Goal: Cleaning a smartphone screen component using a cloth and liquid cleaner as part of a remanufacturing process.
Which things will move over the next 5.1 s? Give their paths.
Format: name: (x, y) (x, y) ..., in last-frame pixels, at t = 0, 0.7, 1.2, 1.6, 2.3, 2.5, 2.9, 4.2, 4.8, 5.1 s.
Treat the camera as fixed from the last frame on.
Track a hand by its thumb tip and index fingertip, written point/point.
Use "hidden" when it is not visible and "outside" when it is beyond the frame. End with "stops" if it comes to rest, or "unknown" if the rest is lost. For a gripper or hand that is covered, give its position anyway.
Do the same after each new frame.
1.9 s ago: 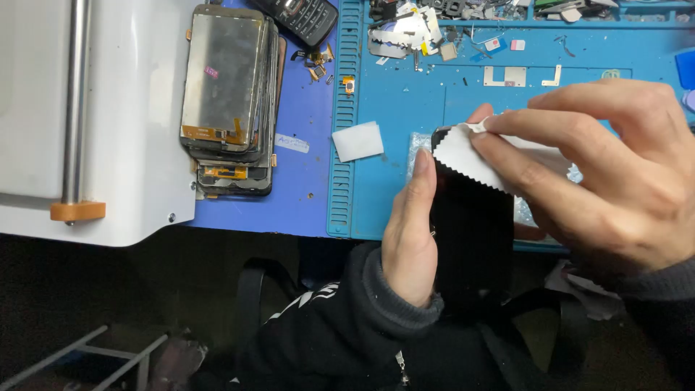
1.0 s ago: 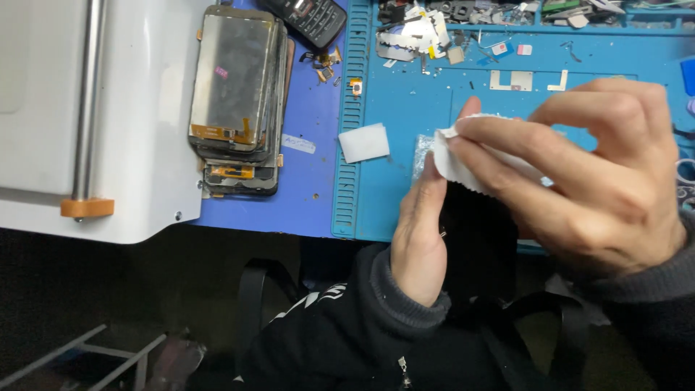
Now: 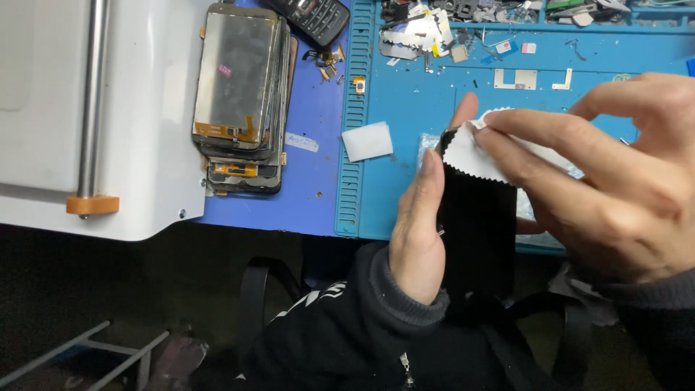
black smartphone screen panel: (479, 213) (475, 214) (477, 215) (479, 217) (474, 191) (466, 209) (472, 189) (466, 189) (470, 173) (468, 191)
white cleaning cloth with zigzag edges: (493, 152) (474, 155) (475, 160) (479, 174) (467, 128) (460, 158) (474, 131) (469, 147) (459, 176) (456, 152)
left hand: (426, 154)/(465, 110) (432, 161)/(468, 114) (440, 164)/(473, 121) (419, 153)/(456, 114) (424, 157)/(457, 111) (430, 148)/(468, 95) (441, 124)/(485, 69) (440, 127)/(473, 71) (409, 114)/(457, 60) (422, 123)/(466, 68)
right hand: (514, 186)/(489, 133) (497, 176)/(453, 127) (476, 166)/(449, 133) (485, 181)/(451, 149) (496, 132)/(462, 99) (488, 163)/(455, 126) (498, 159)/(474, 100) (490, 169)/(462, 119) (482, 188)/(451, 152) (478, 163)/(447, 123)

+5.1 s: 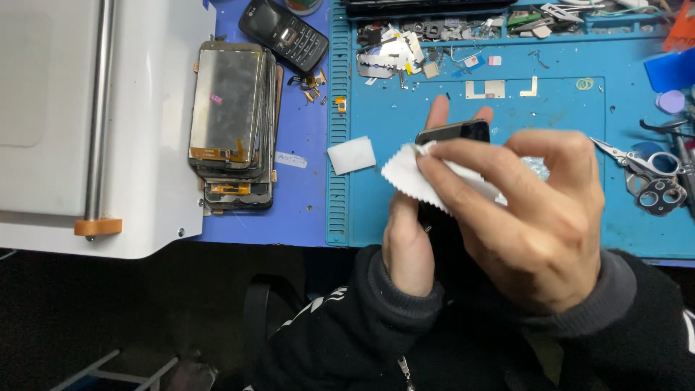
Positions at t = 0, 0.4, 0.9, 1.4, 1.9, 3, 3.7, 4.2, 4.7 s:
black smartphone screen panel: (452, 213) (447, 213) (440, 204) (440, 195) (440, 182) (432, 177) (426, 180) stops
white cleaning cloth with zigzag edges: (432, 179) (426, 177) (522, 210) (440, 233) (444, 219) (423, 204) (413, 214) (408, 189) (410, 171)
left hand: (404, 153)/(441, 103) (404, 154)/(432, 108) (373, 151)/(414, 107) (381, 157)/(425, 116) (332, 165)/(423, 111) (368, 163)/(403, 109) (358, 159)/(387, 117) (364, 159)/(390, 98) (362, 168)/(386, 110)
right hand: (454, 188)/(420, 155) (453, 186)/(413, 154) (522, 219)/(502, 186) (464, 236)/(437, 212) (475, 237)/(436, 203) (454, 235)/(419, 184) (462, 246)/(407, 198) (423, 227)/(385, 175) (439, 217)/(412, 153)

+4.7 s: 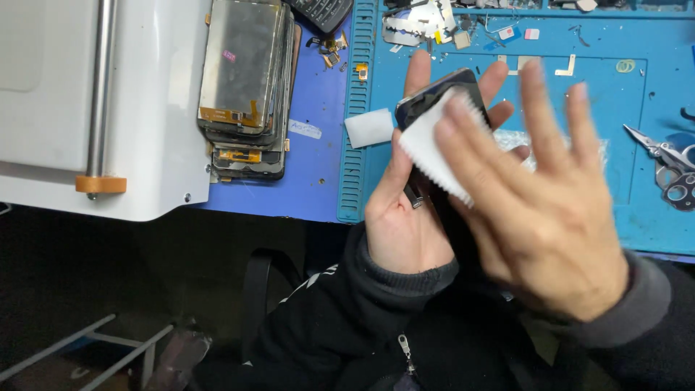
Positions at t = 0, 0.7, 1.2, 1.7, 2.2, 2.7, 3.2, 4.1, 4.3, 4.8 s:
black smartphone screen panel: (462, 157) (459, 152) (456, 156) (469, 179) (473, 171) (475, 176) (473, 177) (464, 164) (461, 169) (457, 166)
white cleaning cloth with zigzag edges: (439, 144) (425, 155) (432, 131) (487, 102) (497, 81) (509, 73) (515, 76) (473, 127) (471, 95) (452, 124)
left hand: (392, 136)/(417, 74) (393, 126)/(413, 55) (382, 130)/(447, 65) (403, 142)/(465, 96) (408, 128)/(486, 83) (409, 129)/(485, 86) (408, 132)/(481, 91) (391, 123)/(460, 61) (393, 127)/(462, 74) (381, 124)/(448, 62)
right hand: (465, 196)/(444, 123) (440, 203)/(410, 139) (459, 177)/(435, 111) (492, 162)/(493, 74) (501, 143)/(508, 41) (507, 133)/(514, 36) (512, 136)/(518, 35) (489, 187)/(473, 104) (489, 158)/(477, 69) (483, 183)/(457, 100)

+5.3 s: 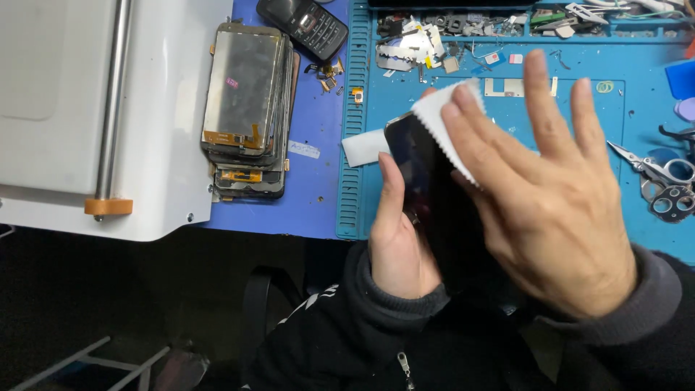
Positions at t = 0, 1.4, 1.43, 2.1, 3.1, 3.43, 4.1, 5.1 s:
black smartphone screen panel: (451, 192) (436, 198) (436, 198) (428, 204) (443, 195) (439, 189) (431, 188) (427, 189)
white cleaning cloth with zigzag edges: (450, 128) (448, 169) (447, 171) (432, 177) (436, 159) (427, 199) (438, 183) (448, 163)
left hand: (381, 157)/(431, 103) (339, 176)/(422, 108) (338, 177)/(421, 109) (372, 167)/(404, 105) (369, 160)/(404, 94) (361, 148)/(403, 79) (353, 149)/(396, 83) (346, 161)/(390, 90)
right hand: (474, 181)/(453, 104) (463, 203)/(435, 146) (462, 203)/(435, 147) (452, 219)/(427, 161) (470, 218)/(440, 142) (462, 245)/(426, 176) (475, 230)/(441, 164) (467, 214)/(451, 143)

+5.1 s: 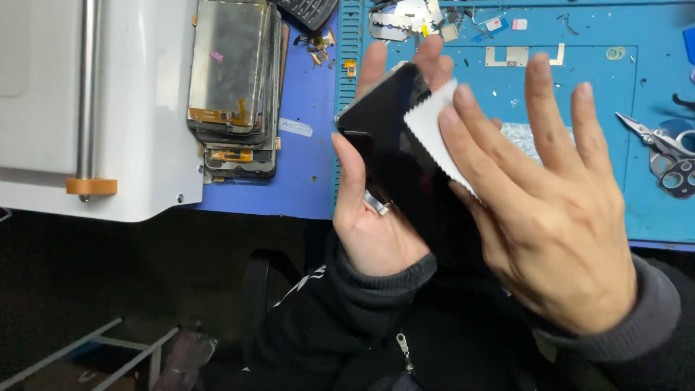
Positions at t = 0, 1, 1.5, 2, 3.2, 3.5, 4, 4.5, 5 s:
black smartphone screen panel: (417, 163) (386, 144) (411, 147) (528, 144) (491, 191) (483, 177) (459, 162) (448, 149) (445, 146)
white cleaning cloth with zigzag edges: (441, 135) (578, 195) (504, 208) (631, 91) (654, 85) (642, 159) (653, 182) (467, 244) (445, 205)
left hand: (328, 134)/(377, 55) (284, 119)/(319, 38) (302, 151)/(334, 61) (344, 194)/(427, 112) (434, 148)/(527, 133) (425, 137)/(520, 138) (397, 130)/(489, 99) (386, 128)/(469, 80) (392, 137)/(467, 96)
right hand: (462, 190)/(443, 113) (637, 199)/(568, 175) (530, 187)/(472, 183) (671, 84)/(588, 84) (666, 129)/(633, 74) outside/(680, 119) outside/(663, 175) (515, 266)/(506, 250) (471, 242)/(457, 215)

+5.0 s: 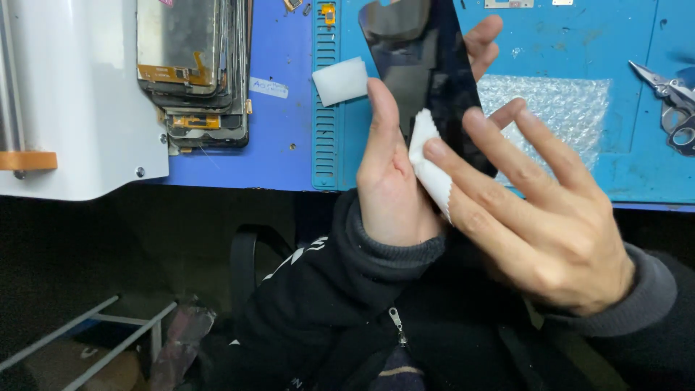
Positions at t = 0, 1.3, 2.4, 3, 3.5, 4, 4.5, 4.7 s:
black smartphone screen panel: (430, 92) (388, 90) (449, 145) (438, 133) (453, 139) (441, 135) (458, 143) (454, 141)
white cleaning cloth with zigzag edges: (430, 163) (557, 148) (627, 78) (608, 87) (585, 108) (563, 111) (583, 101) (592, 105)
left hand: (366, 84)/(456, 29) (287, 75)/(358, 5) (468, 121)/(512, 89) (445, 100)/(494, 67) (455, 105)/(510, 83) (441, 102)/(511, 96) (435, 96)/(520, 98) (441, 102)/(529, 104)
right hand: (460, 204)/(444, 173) (643, 122)/(564, 128) (634, 96)/(636, 41) (603, 103)/(606, 61) (616, 91)/(600, 86) (611, 94)/(577, 86) (612, 101)/(590, 81) (673, 82)/(600, 71)

